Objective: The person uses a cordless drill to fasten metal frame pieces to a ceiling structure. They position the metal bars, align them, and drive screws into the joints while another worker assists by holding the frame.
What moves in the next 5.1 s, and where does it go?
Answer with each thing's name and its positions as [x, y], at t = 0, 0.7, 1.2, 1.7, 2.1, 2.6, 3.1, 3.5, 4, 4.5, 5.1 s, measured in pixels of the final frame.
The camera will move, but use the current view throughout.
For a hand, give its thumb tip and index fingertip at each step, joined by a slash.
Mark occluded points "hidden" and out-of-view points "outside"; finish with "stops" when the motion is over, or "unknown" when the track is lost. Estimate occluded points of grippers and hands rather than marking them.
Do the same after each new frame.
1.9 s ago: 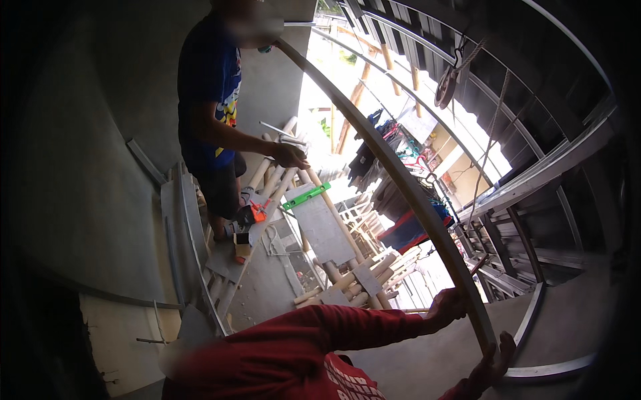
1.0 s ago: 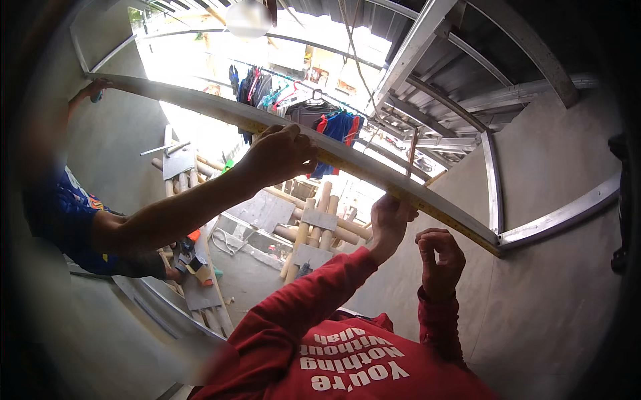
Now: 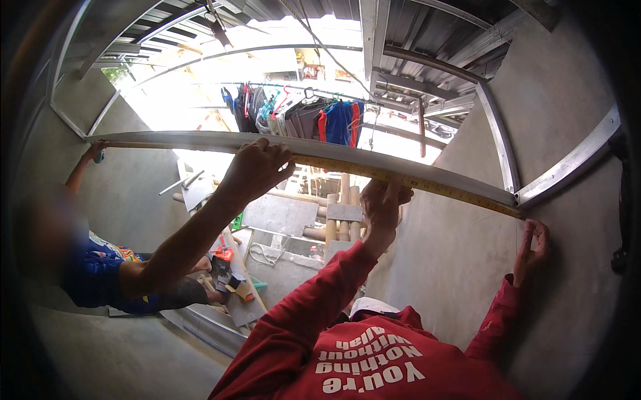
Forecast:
yellow tape measure: [320, 163] [288, 164] [289, 166] [280, 169] [269, 177] [250, 218] [81, 150] stops
left hand: [397, 175]/[400, 178] [397, 174]/[401, 178] [398, 174]/[402, 176] [398, 171]/[402, 178] [396, 176]/[403, 182] [292, 216]/[298, 209] [256, 314]/[261, 314] [313, 352]/[314, 354] [285, 332]/[286, 334] [298, 339]/[300, 342] [298, 337]/[301, 341]
right hand: [530, 225]/[529, 223] [531, 225]/[530, 223] [532, 226]/[531, 222] [532, 224]/[531, 222] [531, 222]/[531, 221] [528, 228]/[527, 225] [472, 177]/[479, 164] [457, 184]/[465, 170] [454, 181]/[466, 172] [455, 180]/[468, 170] [457, 177]/[469, 167]

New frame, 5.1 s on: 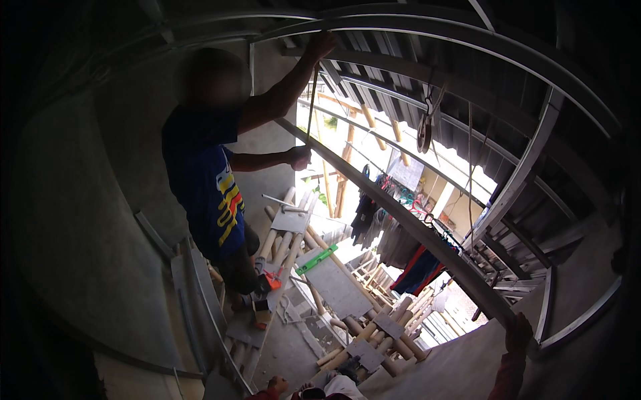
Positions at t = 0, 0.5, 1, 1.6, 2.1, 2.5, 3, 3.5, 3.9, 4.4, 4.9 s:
right hand: [509, 319]/[518, 316] [511, 319]/[521, 313] [511, 318]/[520, 313] [514, 317]/[522, 312] [512, 319]/[521, 313] [511, 319]/[520, 314] [512, 317]/[521, 312] [513, 317]/[521, 312] [515, 315]/[522, 311] [519, 313]/[527, 305] [522, 312]/[529, 304]

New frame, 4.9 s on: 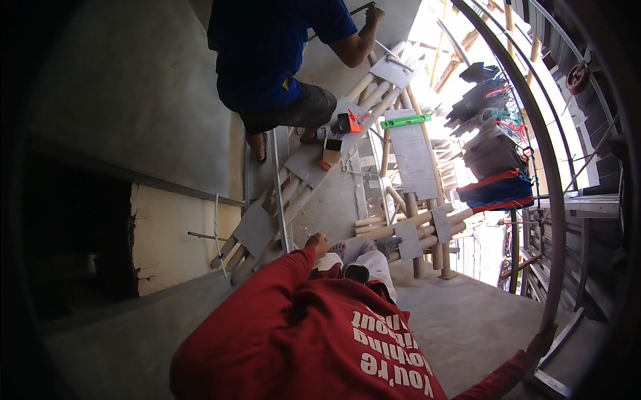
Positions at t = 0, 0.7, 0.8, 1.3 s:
right hand: [550, 324]/[555, 323] [546, 328]/[552, 326] [546, 328]/[551, 326] [570, 247]/[576, 232]

